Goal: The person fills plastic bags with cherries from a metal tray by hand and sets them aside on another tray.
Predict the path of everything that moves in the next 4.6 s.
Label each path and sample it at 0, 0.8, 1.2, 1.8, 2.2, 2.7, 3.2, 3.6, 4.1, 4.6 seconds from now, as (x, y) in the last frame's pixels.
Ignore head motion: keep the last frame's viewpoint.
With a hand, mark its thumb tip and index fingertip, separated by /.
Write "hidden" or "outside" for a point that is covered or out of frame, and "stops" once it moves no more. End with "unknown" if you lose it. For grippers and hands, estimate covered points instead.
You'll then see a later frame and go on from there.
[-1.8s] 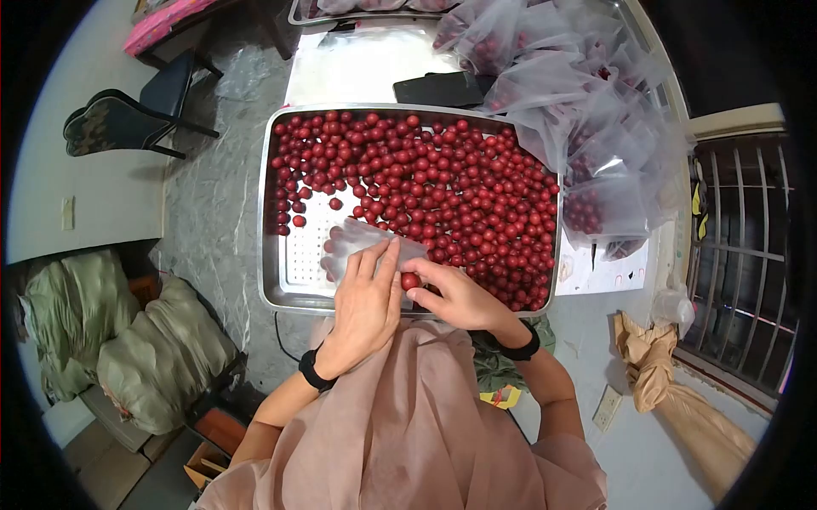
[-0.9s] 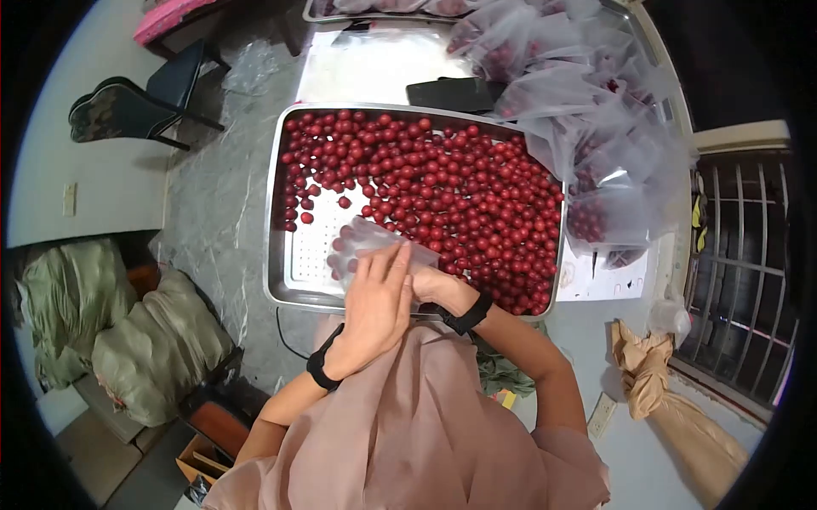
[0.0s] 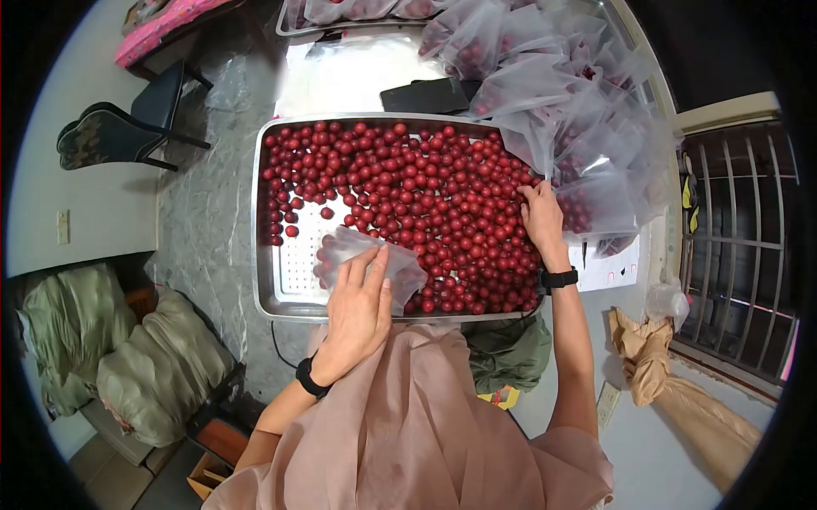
translucent plastic bag of cherries: (368, 263) (350, 262) (356, 261) (363, 258) (372, 262) (375, 261) (375, 261) (375, 260) (370, 263) (351, 260)
red cherry: hidden hidden hidden hidden hidden hidden hidden hidden (524, 216) (408, 287)
right hand: (525, 206)/(523, 190) (424, 298)/(411, 278) (379, 283)/(363, 270) (389, 279)/(370, 273) (515, 220)/(519, 199) (493, 223)/(504, 204) (473, 257)/(474, 244) (515, 210)/(521, 205) (514, 212)/(524, 206) (408, 298)/(401, 288)

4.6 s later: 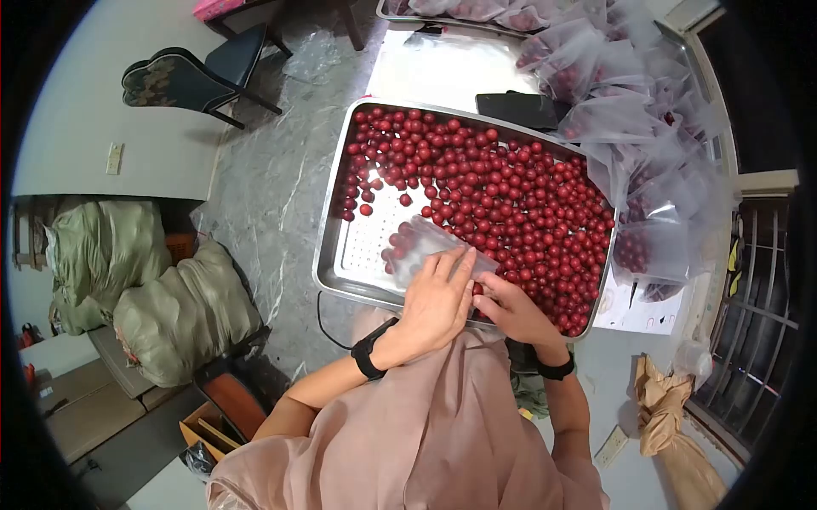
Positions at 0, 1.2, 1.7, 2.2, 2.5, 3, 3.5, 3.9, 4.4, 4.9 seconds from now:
translucent plastic bag of cherries: (431, 250) (452, 256) (455, 256) (452, 255) (450, 254) (450, 255) (450, 256) (438, 252) stops
red cherry: hidden hidden hidden hidden hidden (575, 220) (577, 221) (502, 276) hidden hidden
right hand: (476, 299)/(470, 288) (594, 235)/(615, 219) (588, 219)/(606, 207) (556, 245)/(563, 211) (555, 240)/(556, 207) (567, 215)/(563, 207) (585, 217)/(574, 211) (515, 278)/(497, 274) (463, 279)/(462, 274) (430, 266)/(413, 251)

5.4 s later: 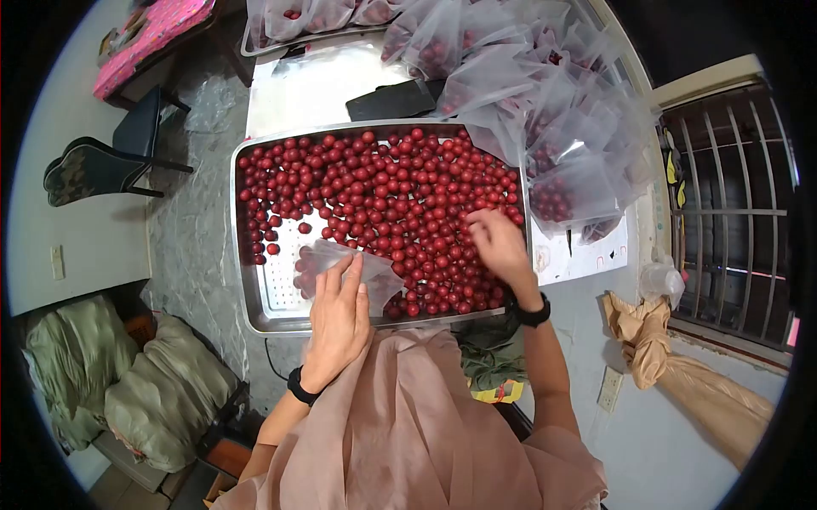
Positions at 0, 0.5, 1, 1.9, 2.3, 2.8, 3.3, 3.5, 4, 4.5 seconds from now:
translucent plastic bag of cherries: (345, 272) (344, 271) (343, 271) (338, 276) (329, 277) (318, 276) (320, 272) (321, 270) (328, 272) (332, 277)
red cherry: hidden hidden (509, 214) (444, 266) (407, 294) (379, 289) (354, 285) (352, 277) (342, 276) hidden
left hand: (360, 289)/(357, 255) (358, 288)/(357, 255) (358, 288)/(357, 255) (359, 289)/(353, 255) (362, 291)/(356, 257) (370, 297)/(355, 261) (358, 332)/(359, 309) (354, 331)/(363, 309) (352, 325)/(358, 315) (358, 322)/(362, 316)
right hand: (475, 227)/(472, 219) (501, 214)/(509, 203) (492, 218)/(499, 210) (459, 288)/(452, 276) (412, 307)/(406, 287) (370, 295)/(362, 283) (351, 291)/(345, 280) (348, 284)/(347, 275) (341, 283)/(335, 273) (321, 269)/(306, 249)

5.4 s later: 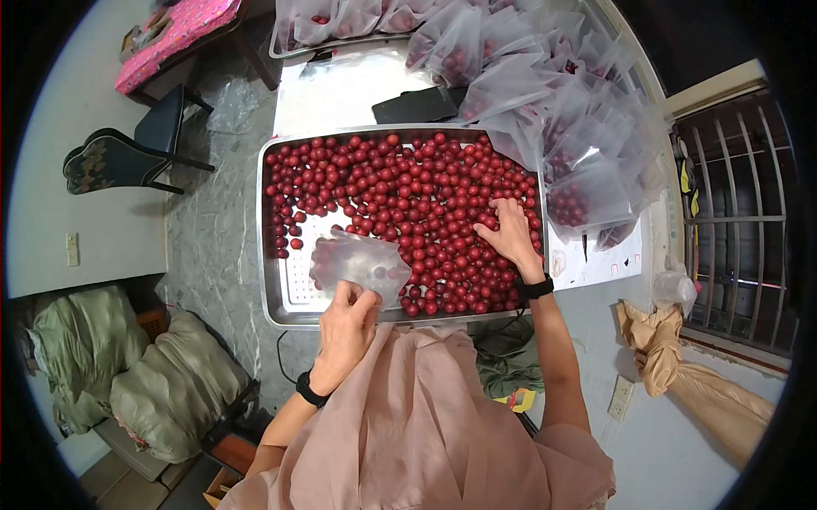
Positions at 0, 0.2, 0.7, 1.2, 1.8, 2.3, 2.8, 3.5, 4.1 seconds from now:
translucent plastic bag of cherries: (359, 265) (359, 265) (359, 262) (356, 263) (350, 266) (340, 265) (352, 267) (359, 263) (360, 262)
red cherry: hidden hidden hidden (502, 212) (453, 248) hidden hidden hidden hidden
right hand: (479, 228)/(492, 204) (476, 235)/(489, 213) (500, 215)/(503, 209) (489, 213)/(498, 208) (450, 259)/(442, 241) (373, 283)/(357, 268) (334, 257)/(320, 246) (510, 241)/(513, 225) (511, 232)/(525, 208)

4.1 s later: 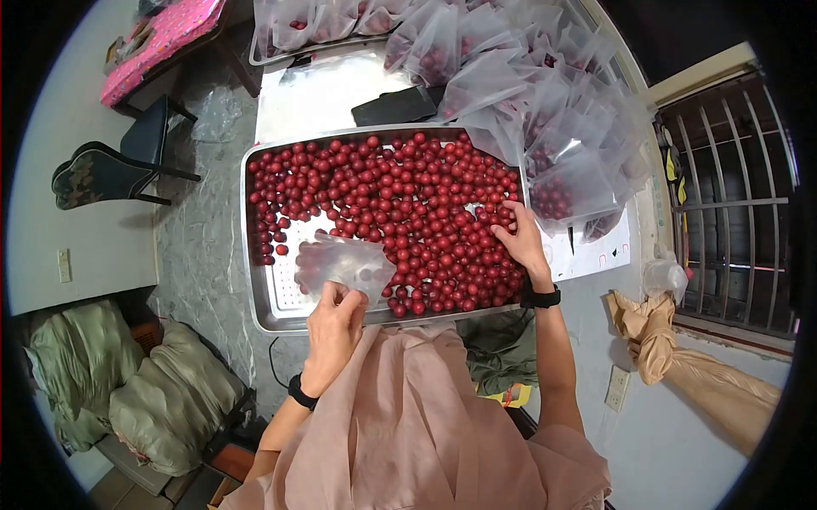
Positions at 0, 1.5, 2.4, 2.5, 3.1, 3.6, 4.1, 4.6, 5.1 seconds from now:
red cherry: hidden hidden hidden hidden (507, 232) (440, 250) hidden hidden hidden
right hand: (495, 228)/(507, 204) (480, 208)/(485, 185) (500, 233)/(510, 225) (498, 233)/(509, 223) (495, 232)/(508, 223) (443, 260)/(434, 243) (349, 285)/(332, 273) (362, 284)/(343, 271) (504, 241)/(512, 239)

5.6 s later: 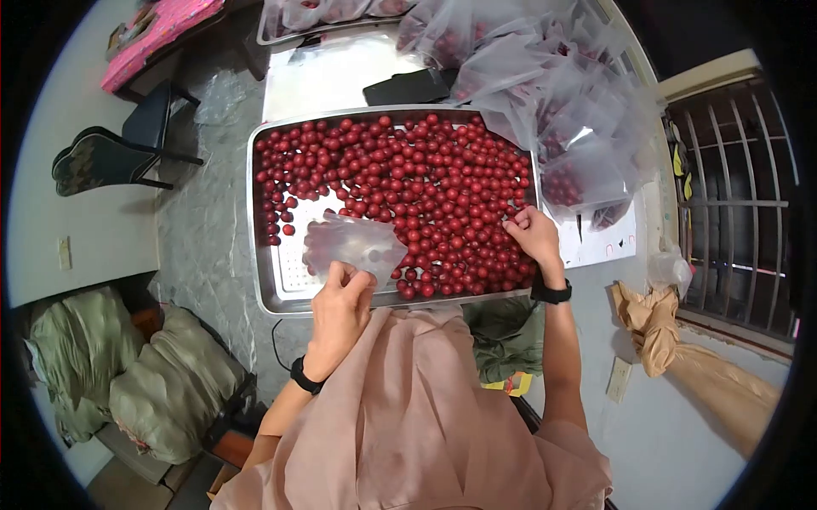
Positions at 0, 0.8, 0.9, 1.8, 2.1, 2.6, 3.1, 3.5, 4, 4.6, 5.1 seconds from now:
translucent plastic bag of cherries: (354, 249) (334, 246) (333, 246) (346, 250) (351, 251) (354, 250) (357, 248) stops
red cherry: (514, 222) (353, 255) (345, 255) hidden hidden hidden hidden hidden hidden hidden hidden
right hand: (509, 226)/(522, 227) (374, 270)/(355, 259) (364, 274)/(342, 258) (323, 266)/(318, 261) (321, 254)/(318, 250) (416, 256)/(403, 256) (490, 254)/(506, 226) (473, 257)/(492, 226) (466, 244)/(492, 221) (502, 203)/(511, 194) (473, 261)/(493, 228)

